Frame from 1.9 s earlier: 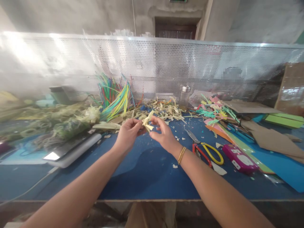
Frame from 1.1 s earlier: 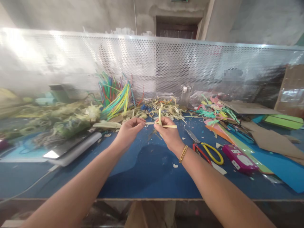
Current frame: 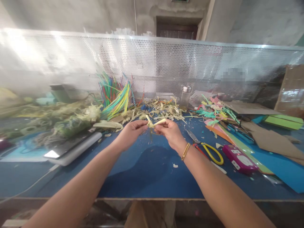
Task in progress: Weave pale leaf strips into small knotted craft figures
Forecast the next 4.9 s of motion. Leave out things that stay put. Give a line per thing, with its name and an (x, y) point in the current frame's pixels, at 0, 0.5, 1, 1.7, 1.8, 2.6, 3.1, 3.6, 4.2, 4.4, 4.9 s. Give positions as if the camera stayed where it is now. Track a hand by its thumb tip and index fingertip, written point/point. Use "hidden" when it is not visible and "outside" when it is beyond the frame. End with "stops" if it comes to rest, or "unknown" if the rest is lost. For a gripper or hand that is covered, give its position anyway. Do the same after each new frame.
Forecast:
pale knotted leaf-strip figure: (152, 125) (154, 127) (151, 128) (153, 136) (153, 136) (147, 123) (146, 125) (150, 126) stops
left hand: (150, 127)/(151, 125) (152, 131)/(151, 132) (152, 136)/(154, 132) (156, 131)/(157, 137) (156, 132)/(157, 138) (149, 125)/(150, 121) (152, 127)/(150, 126) (151, 125)/(150, 127) (152, 127)/(152, 127) (153, 127)/(154, 127) (155, 130)/(153, 130)
right hand: (154, 126)/(157, 125) (159, 120)/(161, 122) (154, 124)/(157, 126) (155, 124)/(158, 128) (157, 123)/(159, 126) (155, 124)/(157, 126) (155, 127)/(155, 131) (157, 126)/(157, 130) (157, 127)/(155, 128) (154, 128)/(152, 126) (155, 124)/(154, 125)

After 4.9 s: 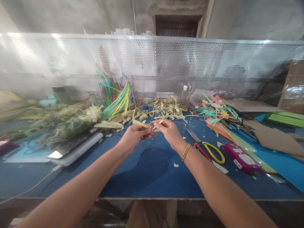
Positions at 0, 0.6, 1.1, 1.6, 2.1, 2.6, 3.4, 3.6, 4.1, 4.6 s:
pale knotted leaf-strip figure: (152, 127) (154, 128) (159, 125) (161, 126) (159, 129) (157, 120) (153, 123) (153, 123) (153, 124) (156, 123)
left hand: (155, 130)/(153, 129) (156, 128)/(158, 129) (162, 123)/(162, 126) (165, 128)/(162, 129) (165, 129)/(164, 133) (158, 122)/(158, 121) (154, 120)/(156, 122) (155, 121)/(155, 121) (155, 119)/(153, 122) (154, 120)/(156, 122)
right hand: (155, 124)/(154, 125) (156, 126)/(156, 125) (165, 118)/(165, 122) (167, 119)/(168, 123) (158, 124)/(159, 125) (160, 120)/(163, 122) (153, 132)/(154, 138) (153, 133)/(153, 139) (151, 134)/(152, 140) (165, 120)/(164, 126)

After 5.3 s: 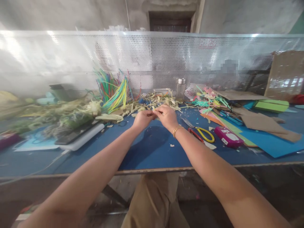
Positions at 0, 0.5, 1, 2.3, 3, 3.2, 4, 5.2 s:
left hand: (156, 116)/(156, 118) (157, 114)/(156, 117) (157, 114)/(155, 115) (156, 113)/(154, 115) (156, 113)/(153, 116) (156, 113)/(153, 116) (158, 114)/(158, 110) (154, 111)/(155, 109)
right hand: (154, 111)/(153, 113) (157, 107)/(157, 105) (157, 113)/(156, 114) stops

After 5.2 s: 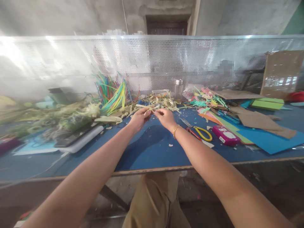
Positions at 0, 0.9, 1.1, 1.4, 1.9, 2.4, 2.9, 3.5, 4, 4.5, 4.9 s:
pale knotted leaf-strip figure: (152, 110) (152, 113) (153, 114) (153, 114) (153, 116) (153, 115) (154, 115) (153, 117) (151, 113) (149, 112) (149, 111)
left hand: (153, 112)/(153, 110) (154, 115)/(152, 108) (153, 116)/(150, 109) (153, 115)/(149, 112) (152, 117)/(153, 120) (153, 117)/(153, 123) (153, 117)/(152, 122) (154, 119)/(157, 115) (151, 112)/(150, 113) (153, 114)/(153, 112) (151, 110)/(150, 108)
right hand: (155, 113)/(154, 114) (153, 114)/(154, 115) (154, 115)/(155, 115) (154, 117)/(154, 114) (155, 118)/(154, 116) (154, 117)/(154, 117) (155, 116)/(155, 114) (156, 117)/(156, 114) (156, 110)/(158, 113) (151, 116)/(154, 122) (151, 117)/(153, 123)

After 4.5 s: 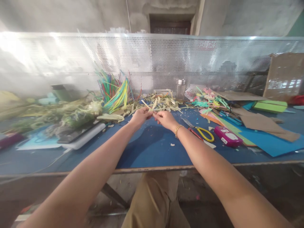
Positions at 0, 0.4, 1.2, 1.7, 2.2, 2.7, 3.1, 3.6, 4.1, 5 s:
pale knotted leaf-strip figure: (152, 111) (151, 110) (155, 114) (154, 113) (154, 118) (157, 116) (156, 114) (155, 116) (156, 117) (154, 111)
left hand: (156, 113)/(155, 111) (153, 109)/(152, 107) (156, 113)/(157, 110) (157, 112)/(156, 112) (160, 117)/(159, 119) (162, 119)/(161, 118) (156, 111)/(160, 113) (158, 115)/(157, 117) (159, 116)/(158, 117) (156, 112)/(156, 109)
right hand: (153, 115)/(156, 121) (153, 116)/(155, 122) (156, 110)/(156, 114) (158, 108)/(160, 112) (155, 112)/(156, 116) (157, 109)/(159, 113) (163, 104)/(163, 112) (156, 110)/(159, 114) (159, 109)/(161, 113) (155, 113)/(155, 114)

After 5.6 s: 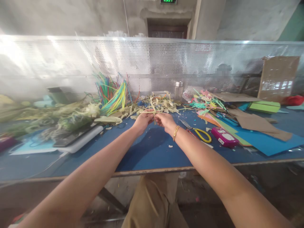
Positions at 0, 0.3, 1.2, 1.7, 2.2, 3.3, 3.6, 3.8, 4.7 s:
pale knotted leaf-strip figure: (154, 112) (155, 113) (152, 113) (155, 117) (155, 121) (149, 110) stops
left hand: (156, 116)/(155, 113) (157, 116)/(155, 112) (153, 111)/(152, 110) (156, 115)/(156, 117) (158, 120)/(158, 121) (150, 110)/(148, 109) (150, 110)/(148, 109) (149, 110)/(148, 110) (153, 111)/(150, 110)
right hand: (155, 116)/(156, 117) (156, 116)/(156, 116) (152, 117)/(153, 118) (158, 107)/(156, 113) (158, 109)/(157, 114) (155, 115)/(151, 113) (152, 115)/(151, 117) stops

